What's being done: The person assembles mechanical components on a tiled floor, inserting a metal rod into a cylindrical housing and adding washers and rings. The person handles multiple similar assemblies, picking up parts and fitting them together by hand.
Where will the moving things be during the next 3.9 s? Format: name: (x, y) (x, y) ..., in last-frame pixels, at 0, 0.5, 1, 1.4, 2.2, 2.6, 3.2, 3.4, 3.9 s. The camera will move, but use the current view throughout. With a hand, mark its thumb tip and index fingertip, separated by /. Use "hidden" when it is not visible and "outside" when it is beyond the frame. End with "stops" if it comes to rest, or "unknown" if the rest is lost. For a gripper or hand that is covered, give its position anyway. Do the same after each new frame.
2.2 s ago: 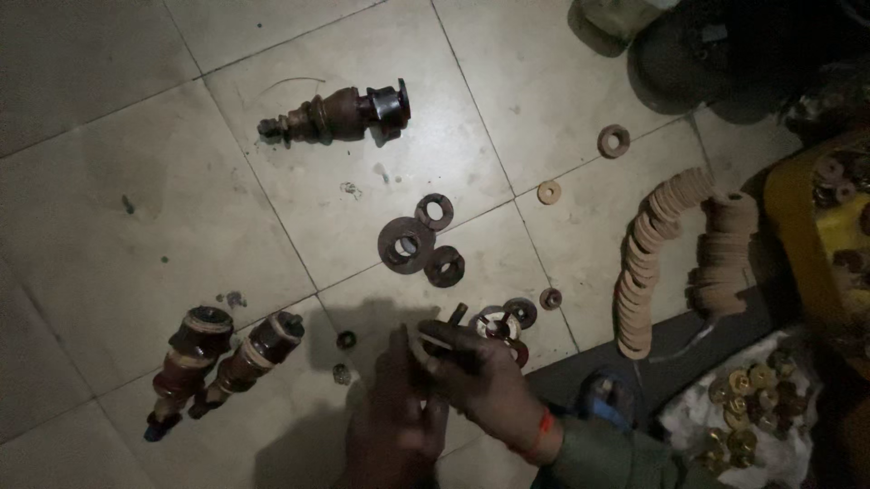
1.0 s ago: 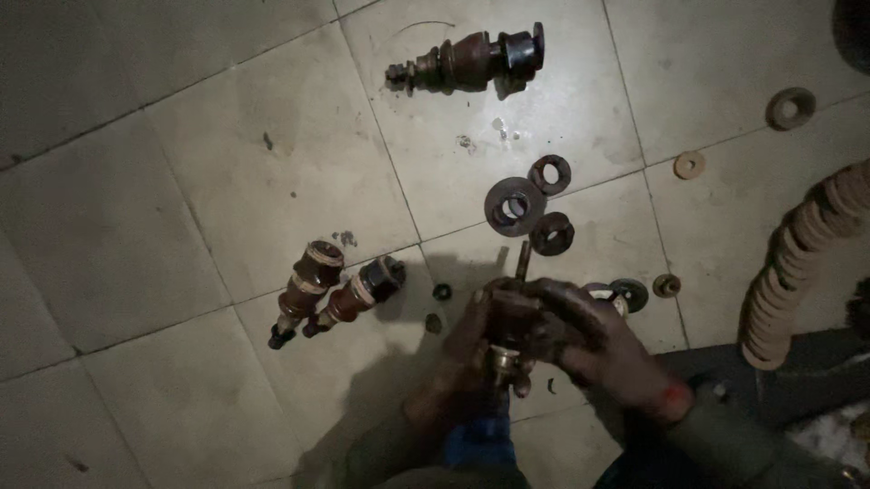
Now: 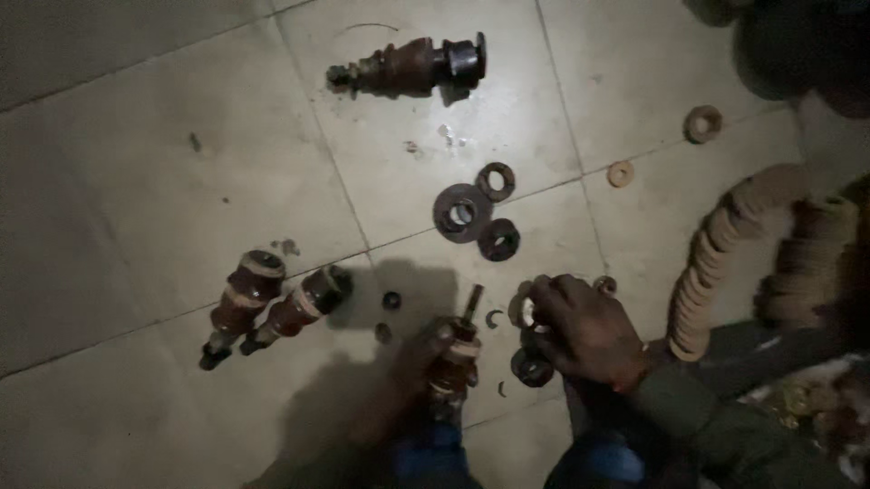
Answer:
brown porcelain bushing assembly with cork rings: (455, 367) (464, 385) (454, 375) (452, 363) (455, 361) (460, 375) (462, 382) (472, 377) (483, 392)
dark porcelain collar with white interior: (538, 311) (482, 321) (467, 341) (466, 333) (470, 331) (478, 341) (482, 346) (492, 345) (508, 364)
tan cork washer: (464, 348) (473, 367) (458, 363) (455, 356) (460, 351) (468, 363) (471, 371) (483, 369) (493, 386)
tan cork washer: (703, 124) (703, 124) (703, 124) (703, 124) (631, 238) (598, 290) (605, 298) (573, 301) (539, 314)
brass flange nut: (605, 287) (605, 287) (605, 287) (605, 287) (605, 287) (602, 296) (604, 303) (573, 306) (547, 328)
left hand: (451, 321)/(478, 329) (454, 342)/(477, 363) (462, 352)/(476, 340) (439, 322)/(470, 335) (441, 322)/(468, 328) (455, 332)/(479, 337) (457, 343)/(476, 338) (477, 341)/(492, 362) (486, 350)/(496, 353)
right hand: (535, 336)/(533, 281) (492, 345)/(497, 289) (545, 344)/(541, 306) (615, 262)/(623, 225) (635, 324)/(632, 270) (601, 307)/(604, 270) (593, 309)/(602, 275) (574, 318)/(576, 288) (552, 333)/(541, 309)

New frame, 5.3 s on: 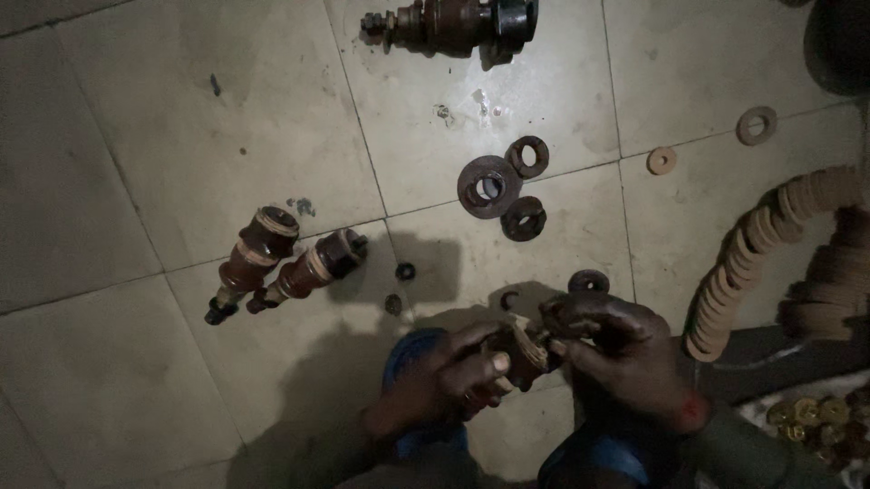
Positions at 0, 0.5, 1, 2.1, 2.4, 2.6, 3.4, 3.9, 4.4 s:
brown porcelain bushing assembly with cork rings: (498, 368) (514, 366) (511, 375) (510, 377) (507, 375) (505, 369) (501, 358) (493, 349) (484, 348)
tan cork washer: (527, 341) (533, 356) (531, 370) (527, 371) (524, 368) (523, 363) hidden hidden hidden
dark metal washer: hidden (569, 329) (573, 336) (550, 355) (548, 355) (546, 353) hidden hidden hidden
left hand: (500, 354)/(506, 335) (504, 373)/(516, 353) (510, 392)/(510, 352) (505, 400)/(505, 358) (504, 392)/(506, 349) (501, 387)/(504, 357) (496, 375)/(507, 331) (492, 367)/(497, 337) (484, 373)/(491, 335)
right hand: (563, 344)/(558, 314) (571, 323)/(563, 332) (582, 351)/(577, 325) (567, 363)/(564, 305) (569, 332)/(550, 311) (560, 384)/(559, 311) (548, 332)/(545, 302) (544, 322)/(531, 291) (520, 327)/(524, 294)

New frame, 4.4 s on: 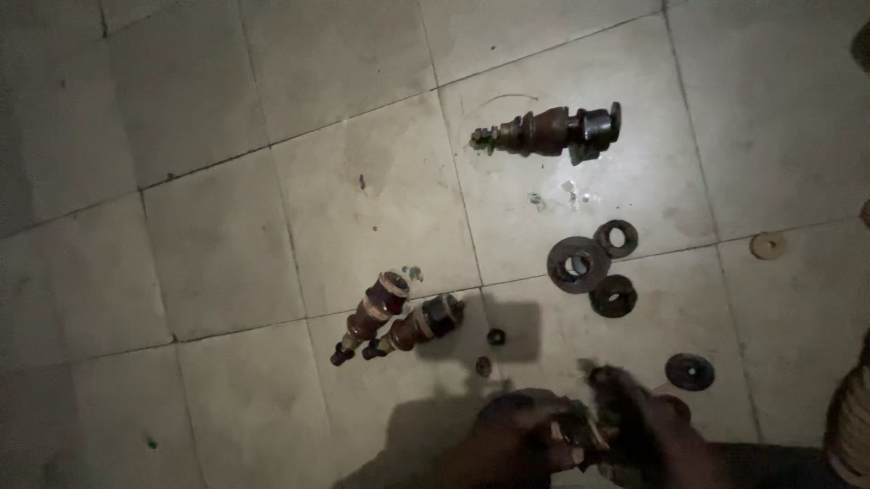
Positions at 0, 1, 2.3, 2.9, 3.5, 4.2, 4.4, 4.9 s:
brown porcelain bushing assembly with cork rings: (571, 435) (393, 369) (380, 377) stops
brown porcelain bushing body: (545, 133) (547, 129) (558, 435) (545, 430) (549, 422) (554, 430) (560, 427) (560, 417)
threaded metal rod with nuts: (487, 139) (495, 114) (522, 441) (512, 437) (518, 429) (522, 436) (525, 431) (525, 424)
glossy dark porcelain collar: (598, 126) hidden (616, 422) (600, 417) (604, 412) (617, 428) (626, 419) (616, 408)
dark metal washer: (616, 121) hidden (645, 418) (626, 409) (641, 409) (644, 424) (662, 419) (646, 403)
left hand: (568, 460)/(577, 422) (399, 382)/(382, 357) (544, 476)/(545, 431) (543, 461)/(546, 403) (545, 450)/(548, 394) (549, 466)/(553, 408) (553, 458)/(554, 398) (553, 444)/(557, 398)
right hand: (612, 418)/(619, 383) (569, 160)/(571, 98) (662, 405)/(649, 366) (650, 433)/(642, 391) (667, 394)/(650, 378) (639, 449)/(623, 396) (661, 412)/(650, 401) (652, 395)/(645, 367)

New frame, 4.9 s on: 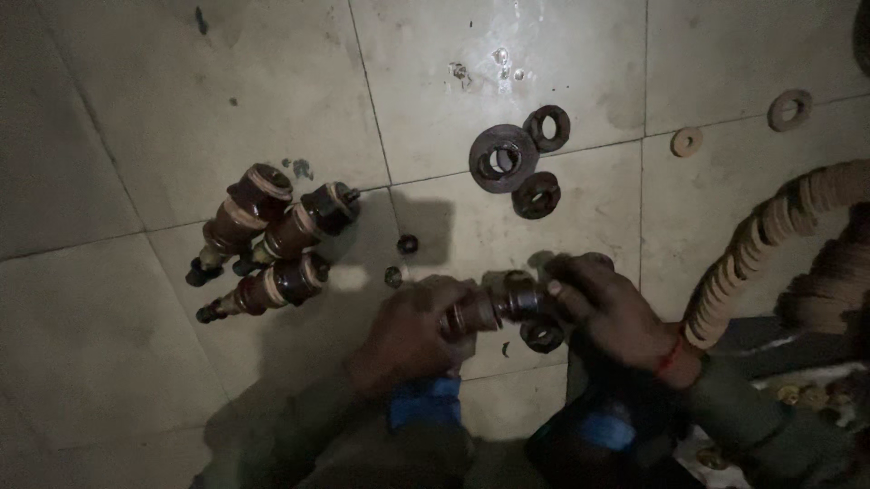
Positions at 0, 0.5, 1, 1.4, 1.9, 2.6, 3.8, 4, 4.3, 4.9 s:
brown porcelain bushing body: (470, 312) (424, 233) (417, 219) (417, 219) (417, 219) (418, 229) (471, 320) (498, 348) (505, 362) (484, 373)
threaded metal rod with nuts: (436, 322) (378, 252) (364, 231) (364, 231) (364, 231) (372, 237) (430, 333) (463, 351) (468, 364) (451, 377)
glossy dark porcelain collar: (521, 299) (460, 215) (457, 212) (457, 212) (457, 212) (459, 218) (554, 299) (558, 299) stops
dark metal washer: (546, 292) (512, 313) (543, 271) (544, 263) (566, 280) (586, 238) stops
shiny brass flange nut: hidden hidden hidden (537, 260) (542, 253) (550, 274) (651, 219) stops
dark worn gasket ring: hidden hidden hidden hidden hidden hidden (503, 310) (521, 348) (529, 363) (543, 341)
left hand: (465, 339)/(469, 295) (430, 263)/(401, 221) (505, 302)/(496, 274) (528, 275)/(527, 254) (529, 298)/(525, 266) (425, 253)/(415, 206) (482, 347)/(478, 296) (485, 381)/(492, 333) (494, 401)/(500, 346) (479, 403)/(489, 350)
right hand: (555, 286)/(550, 260) (508, 334)/(510, 286) (556, 290)/(550, 245) (540, 283)/(553, 245) (565, 295)/(557, 263) (562, 312)/(563, 263) (556, 350)/(561, 287) (538, 383)/(527, 322) (530, 399)/(524, 323) (561, 372)/(552, 302)

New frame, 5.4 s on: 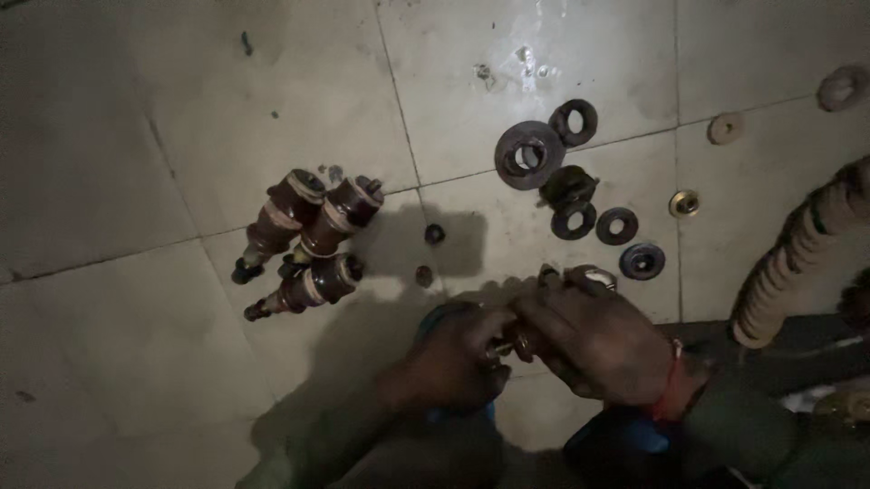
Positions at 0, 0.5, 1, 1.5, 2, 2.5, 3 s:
brown porcelain bushing body: (527, 340) (669, 294) (609, 304) stops
threaded metal rod with nuts: (495, 349) (489, 290) (495, 299) (528, 375) (527, 374) (522, 374) (513, 371)
left hand: (506, 378)/(520, 336) (488, 315)/(494, 304) (476, 302)/(498, 271) (533, 370)/(530, 301) (543, 406)/(544, 269) (536, 404)/(533, 286) (520, 396)/(523, 300)
right hand: (541, 355)/(516, 294) (656, 325)/(665, 274) (612, 323)/(621, 275) (536, 410)/(507, 350) (574, 406)/(539, 347) (557, 401)/(555, 369) (562, 414)/(534, 347)

